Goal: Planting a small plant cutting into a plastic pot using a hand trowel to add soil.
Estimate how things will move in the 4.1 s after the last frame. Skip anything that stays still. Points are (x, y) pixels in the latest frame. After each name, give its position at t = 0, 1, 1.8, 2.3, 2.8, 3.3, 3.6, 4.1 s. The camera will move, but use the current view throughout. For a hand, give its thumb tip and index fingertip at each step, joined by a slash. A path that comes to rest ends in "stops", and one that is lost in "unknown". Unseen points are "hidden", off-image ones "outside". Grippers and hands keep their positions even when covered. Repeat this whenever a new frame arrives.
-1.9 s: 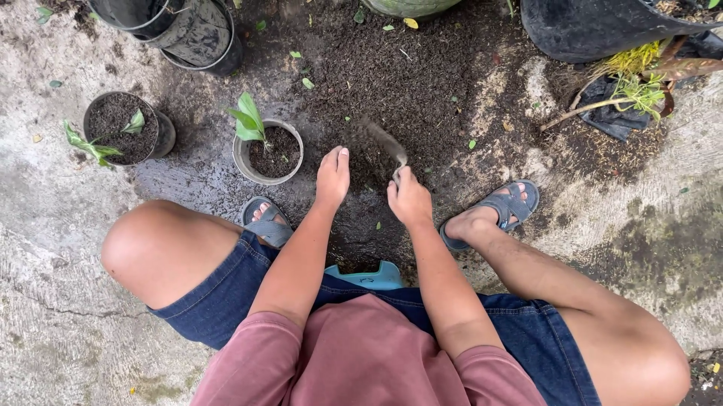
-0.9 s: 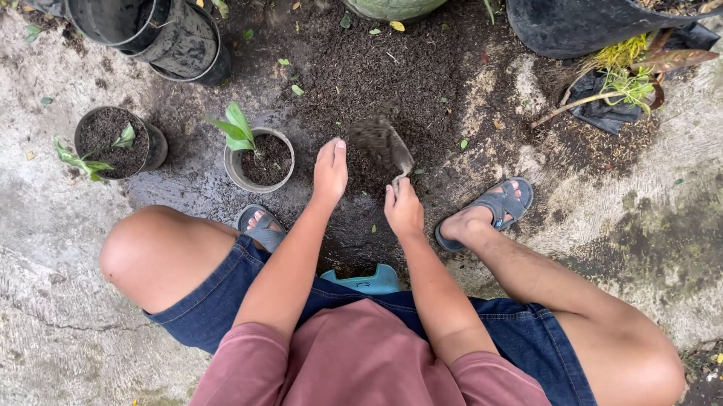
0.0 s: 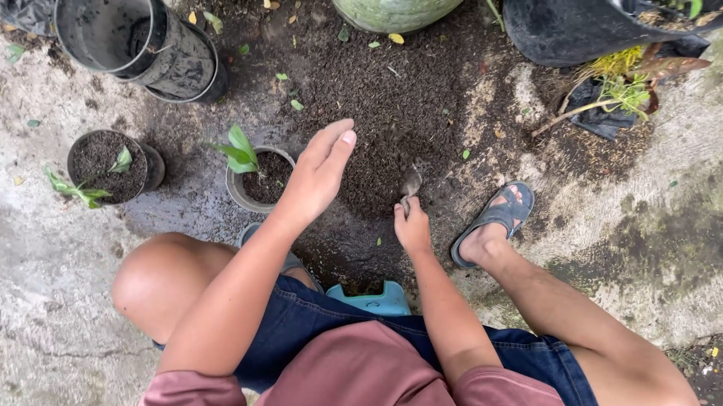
metal hand trowel: (412, 183) (444, 180) (402, 173) (406, 176) (408, 178) (404, 193) (399, 188) (429, 182)
left hand: (348, 129)/(350, 122) (343, 154)/(347, 145) (344, 150)/(350, 143) (347, 153)/(351, 146) (372, 170)/(353, 153) (361, 185)/(340, 161) (362, 166)/(343, 148) (317, 176)/(315, 188)
right hand: (399, 205)/(406, 203) (429, 204)/(436, 205) (398, 210)/(406, 209) (401, 209)/(407, 207) (400, 210)/(408, 206) (393, 212)/(399, 211) (395, 223)/(403, 219) (416, 209)/(422, 209)

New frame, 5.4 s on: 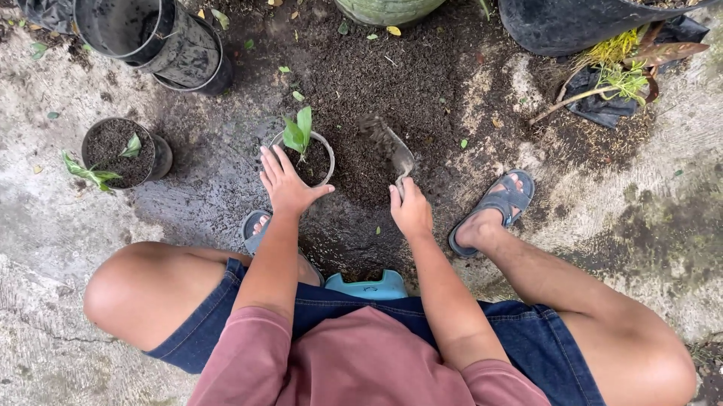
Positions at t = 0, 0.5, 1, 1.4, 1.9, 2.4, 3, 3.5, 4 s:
metal hand trowel: (401, 157) (442, 164) (410, 164) (423, 171) (393, 158) (447, 168) (389, 193) (384, 187) (368, 192)
left hand: (335, 188)/(274, 146) (336, 188)/(288, 149) (336, 185)/(297, 153) (335, 187)/(294, 152) (336, 187)/(297, 156) (335, 187)/(296, 156) (335, 187)/(294, 152) stops
right hand: (395, 186)/(403, 184) (428, 192)/(435, 195) (402, 191)/(409, 191) (417, 198)/(423, 199) (390, 193)/(397, 194) (433, 191)/(440, 197) (386, 202)/(387, 201) (402, 192)/(400, 200) (391, 200)/(390, 206)

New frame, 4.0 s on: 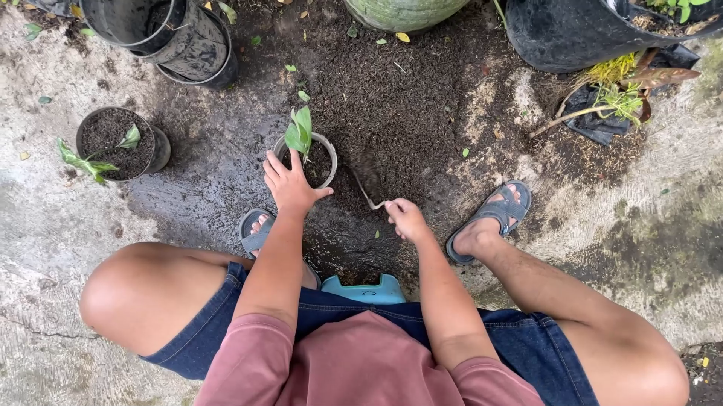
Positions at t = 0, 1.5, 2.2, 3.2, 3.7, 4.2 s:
metal hand trowel: (366, 194) (366, 188) (376, 205) (393, 199) (397, 192) (390, 172)
light gray plastic pot: (305, 161) (294, 165) (297, 168) (299, 167) (306, 167) (309, 177)
green leafy plant cutting: (299, 133) (293, 140) (288, 141) (287, 142) (297, 132) (296, 147)
left hand: (331, 192)/(290, 148) (315, 195)/(283, 156) (322, 201)/(287, 157) (332, 195)/(284, 158) (309, 174)/(278, 154) (276, 160)/(258, 126)
right hand: (389, 203)/(387, 209) (393, 192)/(390, 202) (401, 206)/(404, 208) (412, 204)/(414, 199) (414, 200)/(416, 192) (416, 189)/(420, 178)

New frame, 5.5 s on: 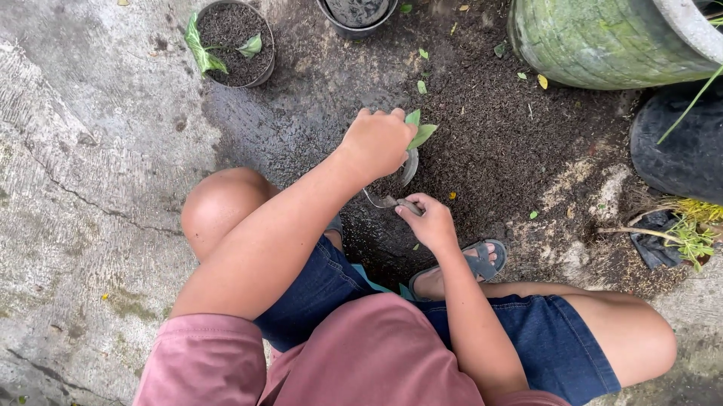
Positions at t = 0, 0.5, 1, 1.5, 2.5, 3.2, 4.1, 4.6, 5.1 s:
metal hand trowel: (382, 198) (382, 196) (384, 194) (385, 202) (401, 196) (415, 191) (385, 195) (381, 193) (383, 190)
left hand: (401, 154)/(403, 131) (404, 156)/(399, 141) (405, 158)/(399, 144) (407, 158)/(402, 143) (411, 157)/(409, 144) (411, 147)/(414, 124) (419, 147)/(430, 129) (415, 147)/(424, 131) (415, 147)/(422, 131)
right hand: (398, 214)/(405, 205) (400, 205)/(404, 200) (405, 200)/(408, 199) (408, 201)/(409, 200) (399, 199)/(405, 195) (434, 221)/(430, 198) (400, 211)/(404, 196) (392, 207)/(395, 193) (394, 205)/(397, 189)

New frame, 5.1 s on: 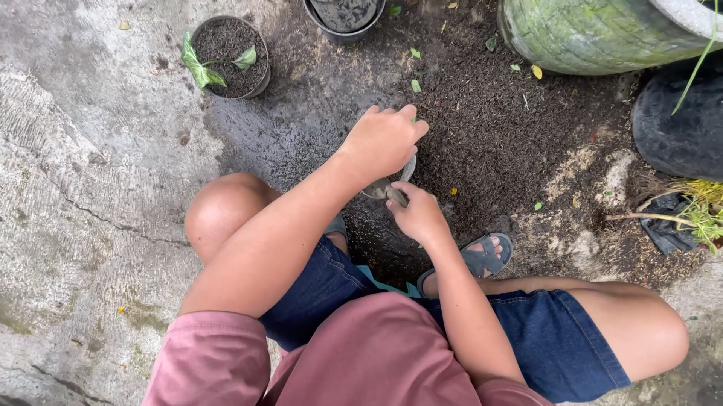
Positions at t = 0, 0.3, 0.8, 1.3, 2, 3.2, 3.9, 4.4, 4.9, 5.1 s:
metal hand trowel: (381, 188) (401, 193) (406, 179) (404, 179) (389, 182) (429, 205) (403, 233) (426, 204) (441, 203) (444, 202)
green leafy plant cutting: hidden hidden hidden hidden hidden (401, 135) (401, 135) (401, 135) (406, 130) (408, 121)
left hand: (411, 144)/(416, 128) (408, 145)/(414, 128) (410, 146)/(416, 129) (409, 146)/(415, 129) (406, 144)/(412, 128) (399, 119)/(400, 104) (387, 217)/(381, 215) (401, 205)/(408, 196) (390, 164)/(410, 158) (388, 141)/(401, 135)
right hand: (392, 203)/(396, 187) (422, 215)/(421, 195) (413, 209)/(401, 200) (420, 211)/(402, 196) (403, 210)/(392, 192) (458, 227)/(459, 207) (413, 252)/(418, 253) (426, 224)/(431, 226) (448, 233)/(454, 231) (450, 234)/(456, 230)

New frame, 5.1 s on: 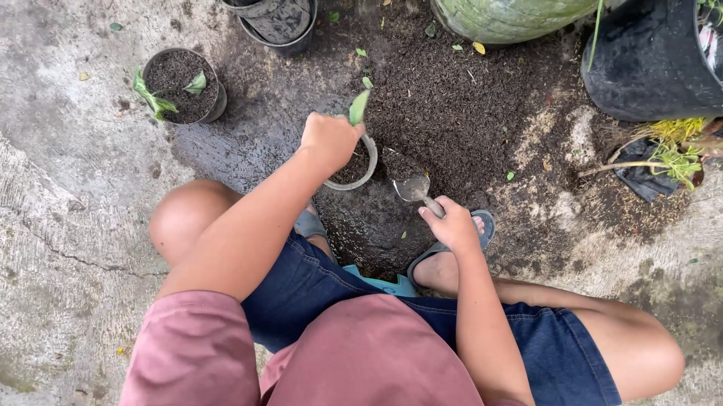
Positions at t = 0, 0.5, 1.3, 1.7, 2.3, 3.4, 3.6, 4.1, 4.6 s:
metal hand trowel: (410, 184) (389, 157) (386, 150) (373, 161) (377, 156) (406, 183) (410, 186) (404, 193) (375, 202)
left hand: (342, 135)/(356, 127) (343, 142)/(351, 136) (341, 144)/(346, 144) (342, 143)/(345, 146) (344, 141)/(343, 147) (341, 142)/(337, 142) stops
right hand: (420, 213)/(428, 209) (400, 187)/(407, 181) (391, 192)/(400, 175) (379, 182)/(383, 172) (382, 183)/(388, 169) (403, 220)/(412, 216) (402, 228)/(412, 224) (401, 230)/(411, 228) (383, 226)/(387, 224)

